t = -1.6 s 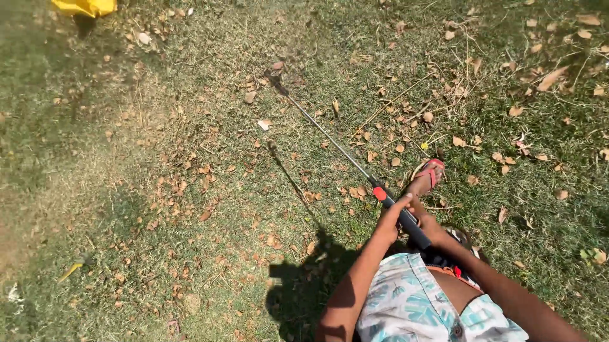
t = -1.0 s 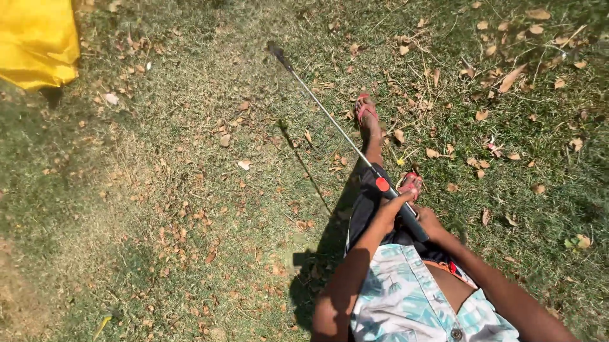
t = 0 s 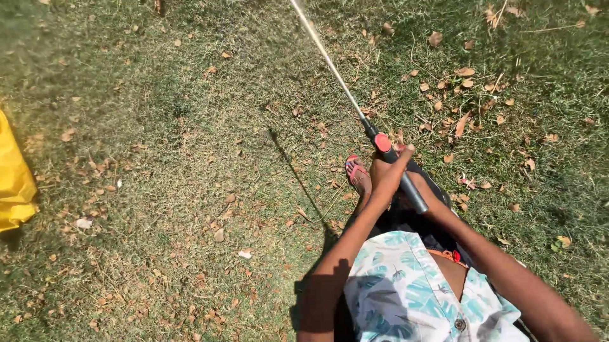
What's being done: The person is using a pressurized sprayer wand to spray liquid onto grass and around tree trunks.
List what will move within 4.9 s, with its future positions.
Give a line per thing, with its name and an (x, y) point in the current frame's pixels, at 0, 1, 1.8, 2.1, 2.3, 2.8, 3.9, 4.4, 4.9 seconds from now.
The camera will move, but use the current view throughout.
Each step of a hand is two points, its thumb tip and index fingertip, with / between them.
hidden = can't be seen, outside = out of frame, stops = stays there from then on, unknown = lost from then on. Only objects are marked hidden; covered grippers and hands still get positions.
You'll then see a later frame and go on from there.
metal sprayer wand with black and red handle: (343, 84) (410, 11) outside outside outside outside outside outside outside
left hand: (409, 148)/(400, 162) (435, 90)/(410, 91) (449, 55)/(414, 62) outside/(418, 13) outside outside outside outside outside
right hand: (399, 195)/(397, 188) (415, 126)/(413, 117) (416, 93)/(420, 97) (413, 67)/(419, 75) (410, 46)/(416, 53) outside outside outside outside

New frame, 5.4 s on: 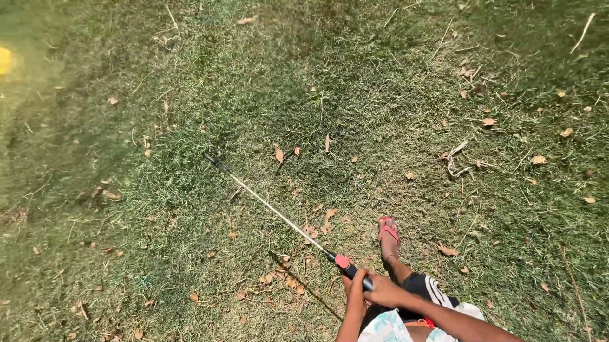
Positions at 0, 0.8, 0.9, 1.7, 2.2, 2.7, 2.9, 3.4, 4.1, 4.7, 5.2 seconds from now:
metal sprayer wand with black and red handle: (300, 231) (392, 128) (379, 119) (248, 124) (218, 157) (172, 137) (199, 97) (209, 50) (169, 50) (207, 35) outside
left hand: (363, 268)/(352, 262) (406, 186)/(400, 186) (391, 176)/(386, 177) (280, 138)/(284, 144) (250, 143)/(254, 148) (217, 111)/(223, 118) (237, 89)/(235, 99) (238, 62)/(241, 77) (193, 43)/(192, 53) (226, 55)/(222, 62) outside
right hand: (365, 290)/(366, 275) (389, 204)/(387, 211) (374, 193)/(372, 199) (303, 166)/(307, 168) (282, 161)/(289, 165) (236, 128)/(238, 128) (254, 109)/(260, 111) (242, 85)/(246, 91) (213, 77)/(219, 77) (227, 87)/(232, 91) (240, 52)/(243, 60)

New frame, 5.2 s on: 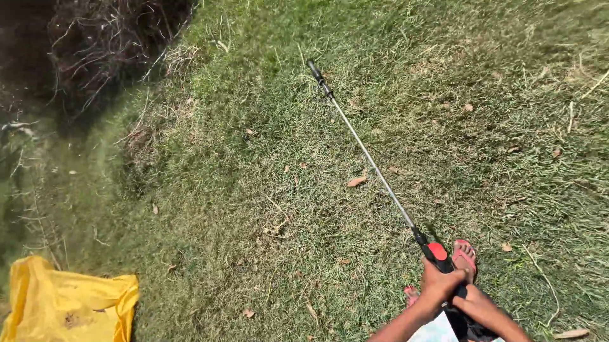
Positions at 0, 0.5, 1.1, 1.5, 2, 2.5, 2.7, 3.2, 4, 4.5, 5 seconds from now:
metal sprayer wand with black and red handle: (394, 198) (456, 169) (533, 106) outside outside outside outside outside outside outside outside
left hand: (465, 274)/(454, 267) (495, 237)/(485, 236) (547, 171)/(537, 169) (591, 211)/(580, 210) outside outside outside outside outside outside outside
right hand: (454, 300)/(455, 300) (475, 255)/(472, 256) (492, 208)/(487, 213) (530, 210)/(516, 216) (558, 197)/(552, 194) outside outside outside outside outside outside

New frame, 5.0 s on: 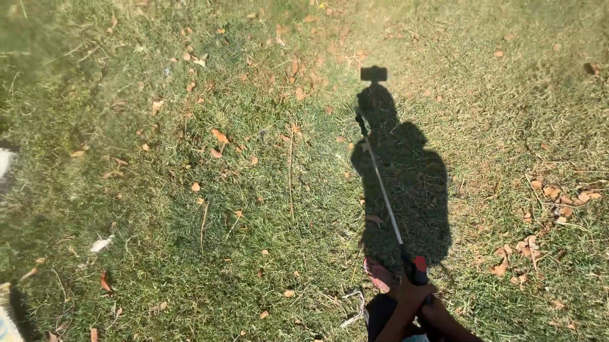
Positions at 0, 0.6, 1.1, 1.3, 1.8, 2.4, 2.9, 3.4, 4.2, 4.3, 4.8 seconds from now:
metal sprayer wand with black and red handle: (393, 219) (355, 193) (321, 190) (330, 168) (358, 112) (341, 54) (326, 60) (279, 60) outside outside outside
left hand: (434, 286)/(410, 268) (409, 239)/(402, 237) (374, 204)/(364, 209) (381, 182)/(370, 186) (403, 136)/(398, 141) (376, 78)/(369, 83) (359, 80)/(357, 86) (318, 51)/(317, 58) outside outside outside
right hand: (414, 304)/(413, 300) (398, 267)/(398, 272) (377, 231)/(376, 233) (380, 209)/(379, 213) (393, 169)/(388, 173) (368, 107)/(367, 112) (347, 89)/(346, 93) (324, 82)/(332, 86) (341, 1)/(341, 9) (336, 0)/(336, 8) outside

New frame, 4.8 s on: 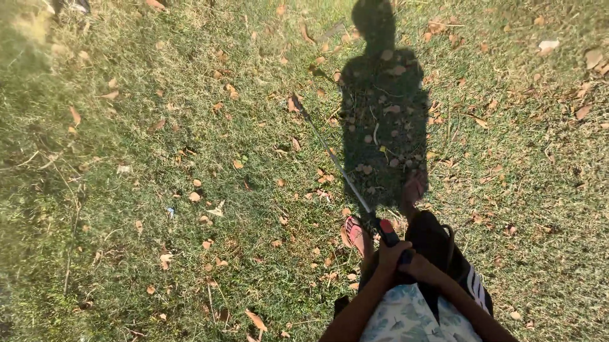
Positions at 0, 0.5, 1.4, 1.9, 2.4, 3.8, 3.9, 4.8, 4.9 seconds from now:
metal sprayer wand with black and red handle: (353, 187) (331, 147) outside outside (296, 11) outside outside outside outside
left hand: (409, 242)/(402, 240) (396, 175)/(388, 176) (474, 40)/(466, 40) (434, 5)/(429, 6) outside outside outside outside outside
right hand: (399, 267)/(403, 258) (392, 208)/(393, 205) (446, 81)/(441, 88) (417, 52)/(414, 57) (374, 34)/(375, 39) outside outside outside outside

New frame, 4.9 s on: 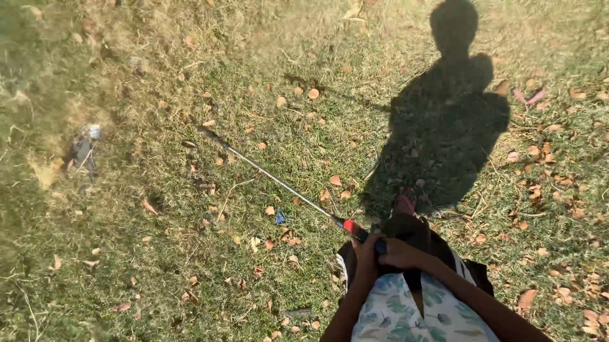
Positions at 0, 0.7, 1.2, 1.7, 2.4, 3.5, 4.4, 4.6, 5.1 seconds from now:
metal sprayer wand with black and red handle: (306, 200) (512, 128) (370, 50) outside outside outside outside outside outside
left hand: (376, 233)/(380, 235) (486, 195)/(468, 181) (443, 90)/(431, 91) (512, 20)/(487, 19) outside outside outside outside outside
right hand: (379, 260)/(377, 247) (451, 198)/(442, 196) (437, 124)/(436, 117) (475, 83)/(479, 79) (497, 24)/(494, 18) outside outside outside outside

